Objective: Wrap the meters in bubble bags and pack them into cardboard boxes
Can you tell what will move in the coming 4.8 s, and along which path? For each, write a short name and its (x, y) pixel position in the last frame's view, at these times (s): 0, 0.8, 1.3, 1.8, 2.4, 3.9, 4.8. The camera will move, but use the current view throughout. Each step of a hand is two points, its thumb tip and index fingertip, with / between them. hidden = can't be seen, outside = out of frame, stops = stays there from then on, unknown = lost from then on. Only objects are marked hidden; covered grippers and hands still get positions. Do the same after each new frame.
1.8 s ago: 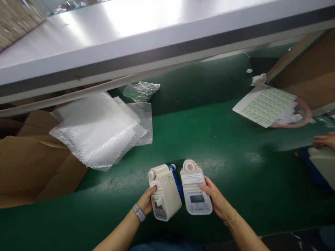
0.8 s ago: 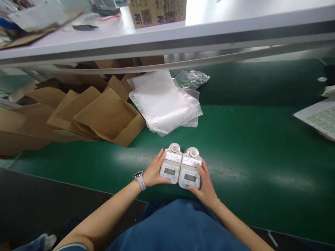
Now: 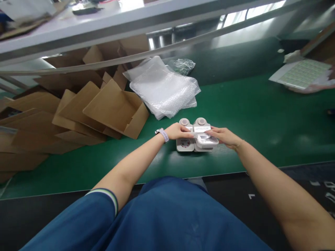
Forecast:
white and blue water meter: (185, 137) (186, 137) (177, 135) (196, 132) (190, 131) hidden (185, 150)
white and blue water meter: (205, 135) (203, 136) (206, 135) (212, 129) stops
bubble wrap bag: (163, 87) (163, 87) (163, 87) (163, 87) (159, 86) (177, 142) (182, 120)
left hand: (195, 136)/(193, 135) (187, 152)/(188, 137) (174, 140)/(174, 137) (190, 128)/(181, 119) (161, 103)/(163, 106) (189, 141)/(188, 144) (174, 138)/(175, 141)
right hand: (207, 132)/(206, 132) (206, 139)/(207, 133) (209, 139)/(206, 129) (217, 127)/(214, 121) (186, 142)/(194, 128) unknown

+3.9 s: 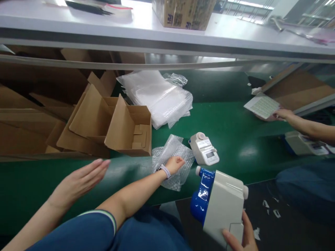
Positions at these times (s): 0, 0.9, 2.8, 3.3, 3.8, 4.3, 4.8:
white and blue water meter: hidden (185, 175) (184, 127) (142, 153) (105, 190) (102, 185) (65, 180)
bubble wrap bag: (173, 162) (188, 147) (195, 134) (177, 141) (130, 186) (113, 180) (75, 177)
small brown cardboard box: (131, 129) (131, 129) (131, 129) (142, 141) (124, 171) (118, 171) (71, 172)
left hand: (186, 162)/(184, 164) (180, 168)/(180, 170) (157, 165)/(135, 157) (127, 168)/(122, 156) (88, 206)/(68, 199) (74, 208)/(69, 219) (83, 192)/(97, 185)

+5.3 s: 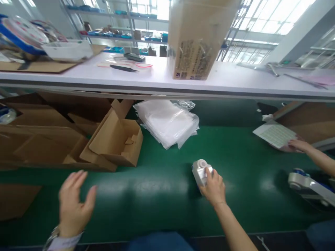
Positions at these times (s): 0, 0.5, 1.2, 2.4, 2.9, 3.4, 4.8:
white and blue water meter: (203, 175) (202, 184) (209, 177) hidden hidden outside (214, 196)
bubble wrap bag: (169, 122) (177, 123) (180, 127) (201, 177) (211, 180) (216, 184) (222, 195)
bubble wrap bag: hidden hidden hidden (178, 161) (190, 151) stops
left hand: (97, 189)/(88, 174) (184, 136)/(182, 128) (184, 156)/(193, 142) (189, 190)/(190, 193) (216, 222)/(214, 201) (217, 210)/(214, 207) (228, 235)/(226, 233)
right hand: (203, 184)/(208, 169) (209, 196)/(211, 178) (214, 190)/(211, 171) unknown

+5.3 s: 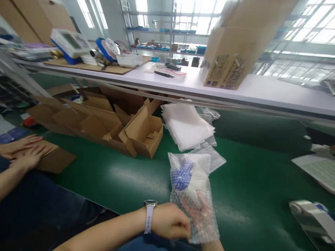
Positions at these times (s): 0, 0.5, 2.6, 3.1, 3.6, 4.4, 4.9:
white and blue water meter: (192, 180) (162, 155) hidden (83, 172) (78, 173) hidden hidden
bubble wrap bag: (193, 195) (172, 161) hidden (88, 171) (82, 172) (92, 183) hidden
small brown cardboard box: (145, 134) (138, 146) hidden (76, 169) (78, 169) (84, 176) (77, 184)
left hand: (187, 232)/(188, 231) (132, 158)/(134, 164) unknown

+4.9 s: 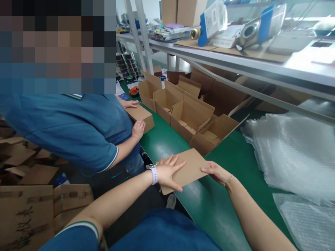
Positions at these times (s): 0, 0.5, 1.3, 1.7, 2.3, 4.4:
bubble wrap bag: (309, 223) (309, 223) (309, 223) (309, 223) (302, 220) (274, 195)
small brown cardboard box: (182, 169) (182, 168) (176, 168) (168, 146) (211, 153) (211, 153)
left hand: (180, 194)/(186, 162) (181, 183)/(190, 163) (185, 181)/(185, 162) (176, 149)/(172, 139) (232, 194)/(238, 180) (236, 213)/(249, 206)
right hand: (202, 169)/(194, 165) (199, 172)/(198, 159) (186, 164)/(186, 152) (218, 198)/(222, 188) (291, 246)/(294, 239) unknown

